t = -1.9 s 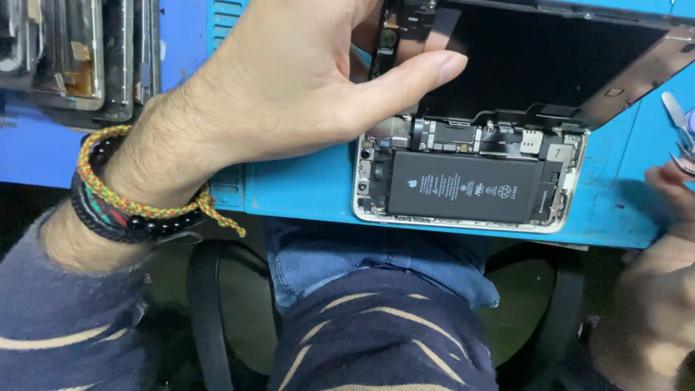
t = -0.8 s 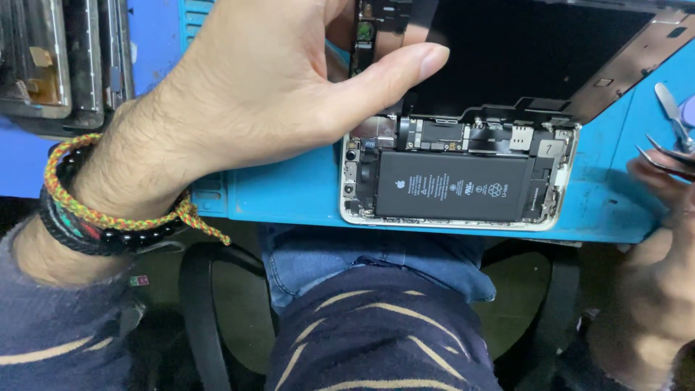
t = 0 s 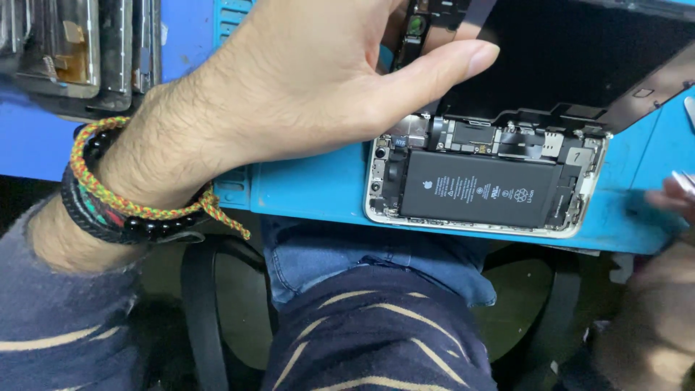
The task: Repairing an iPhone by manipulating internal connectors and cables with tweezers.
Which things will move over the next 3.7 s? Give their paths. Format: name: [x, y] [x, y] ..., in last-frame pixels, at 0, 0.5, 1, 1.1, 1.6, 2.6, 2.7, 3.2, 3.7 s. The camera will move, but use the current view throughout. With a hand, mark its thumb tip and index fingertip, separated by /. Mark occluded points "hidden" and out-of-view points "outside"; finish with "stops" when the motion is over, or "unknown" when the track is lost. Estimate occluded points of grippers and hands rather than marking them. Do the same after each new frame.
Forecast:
iPhone display panel: [554, 61] [555, 57] [560, 59] [560, 61] [559, 62] [556, 68] [554, 66] [547, 65] [534, 68]
black tweezers: hidden hidden [680, 190] [671, 187] [644, 180] stops
left hand: [449, 70]/[439, 35] [451, 64]/[442, 29] [450, 65]/[437, 39] [454, 65]/[439, 40] [451, 65]/[436, 39] [453, 64]/[439, 45] [455, 64]/[440, 45] [466, 66]/[451, 43] [468, 69]/[434, 55]

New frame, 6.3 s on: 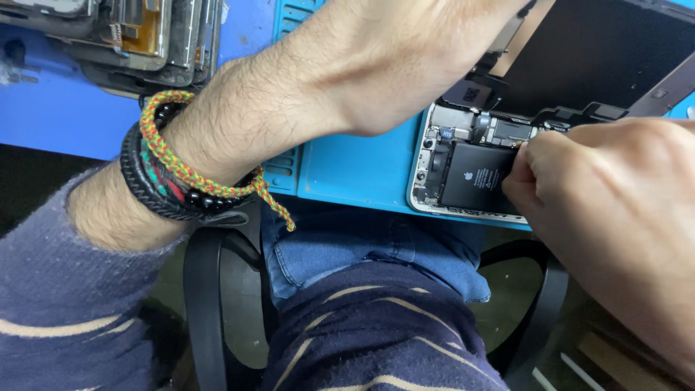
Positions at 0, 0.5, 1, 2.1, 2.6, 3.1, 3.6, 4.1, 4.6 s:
iPhone display panel: [586, 59] [576, 58] [591, 70] [598, 85] [569, 83] [573, 82] [569, 80] [574, 82] [584, 83]
left hand: [327, 17]/[344, 6] [421, 36]/[451, 9] [500, 70]/[535, 33] [534, 78]/[520, 53] [540, 65]/[530, 42] [553, 62]/[512, 44] [535, 64]/[538, 35] [539, 67]/[530, 49] [546, 72]/[537, 49]

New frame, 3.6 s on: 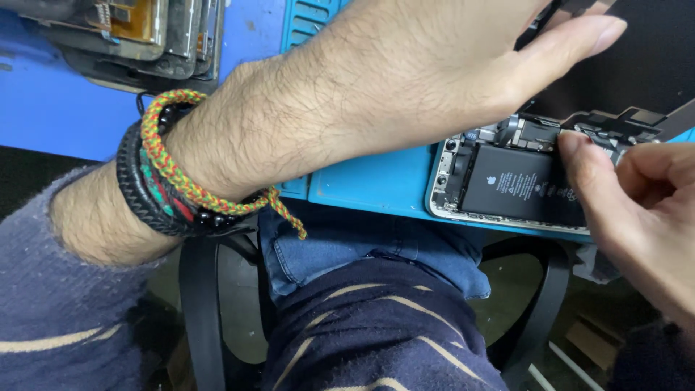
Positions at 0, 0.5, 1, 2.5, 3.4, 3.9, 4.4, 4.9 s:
iPhone display panel: [619, 63] [625, 65] [639, 67] [691, 50] [690, 48] outside outside outside
left hand: [582, 43]/[584, 7] [586, 47]/[571, 25] [595, 53]/[583, 24] [604, 10]/outside outside outside outside outside/[594, 4]
right hand: [569, 148]/[599, 215] [563, 158]/[616, 206] [557, 158]/[612, 178] [664, 212]/[673, 228] [607, 204]/[674, 133] [621, 198]/[661, 149] [636, 198]/[643, 182] [633, 197]/[639, 182]

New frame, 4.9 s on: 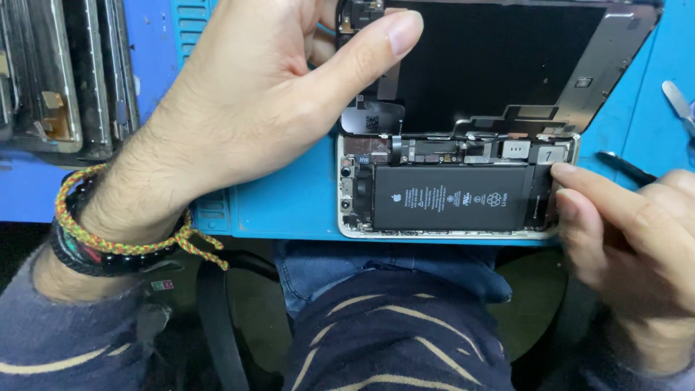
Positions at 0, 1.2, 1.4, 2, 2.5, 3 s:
iPhone display panel: [491, 67] [472, 81] [468, 82] [470, 81] [468, 82] [463, 82]
left hand: [402, 34]/[391, 49] [394, 56]/[391, 32] [395, 58]/[397, 29] [387, 57]/[385, 35] [389, 56]/[383, 41] [385, 56]/[380, 39]
right hand: [569, 193]/[570, 177] [531, 187]/[527, 165] [531, 196]/[527, 171] [528, 176]/[537, 141] [540, 155]/[549, 136] [565, 173]/[574, 159]

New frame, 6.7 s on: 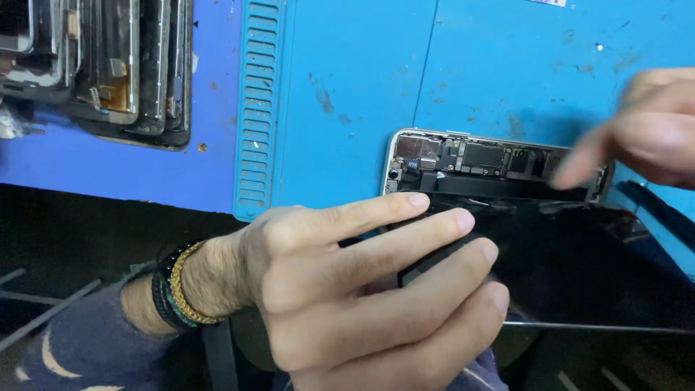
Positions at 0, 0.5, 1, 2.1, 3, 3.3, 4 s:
iPhone display panel: [543, 264] [527, 273] [526, 272] [528, 270] [522, 265] [515, 267] [515, 272]
left hand: [430, 295]/[478, 279] [420, 332]/[466, 297] [419, 319]/[464, 293] [422, 319]/[466, 294] [422, 316]/[465, 291] [421, 328]/[465, 292] [418, 334]/[457, 298]
right hand: [626, 133]/[634, 166] [528, 159]/[515, 170] [528, 192]/[507, 175] [507, 161]/[509, 174] [535, 191]/[501, 178] [536, 189]/[499, 179] [506, 136]/[510, 166]

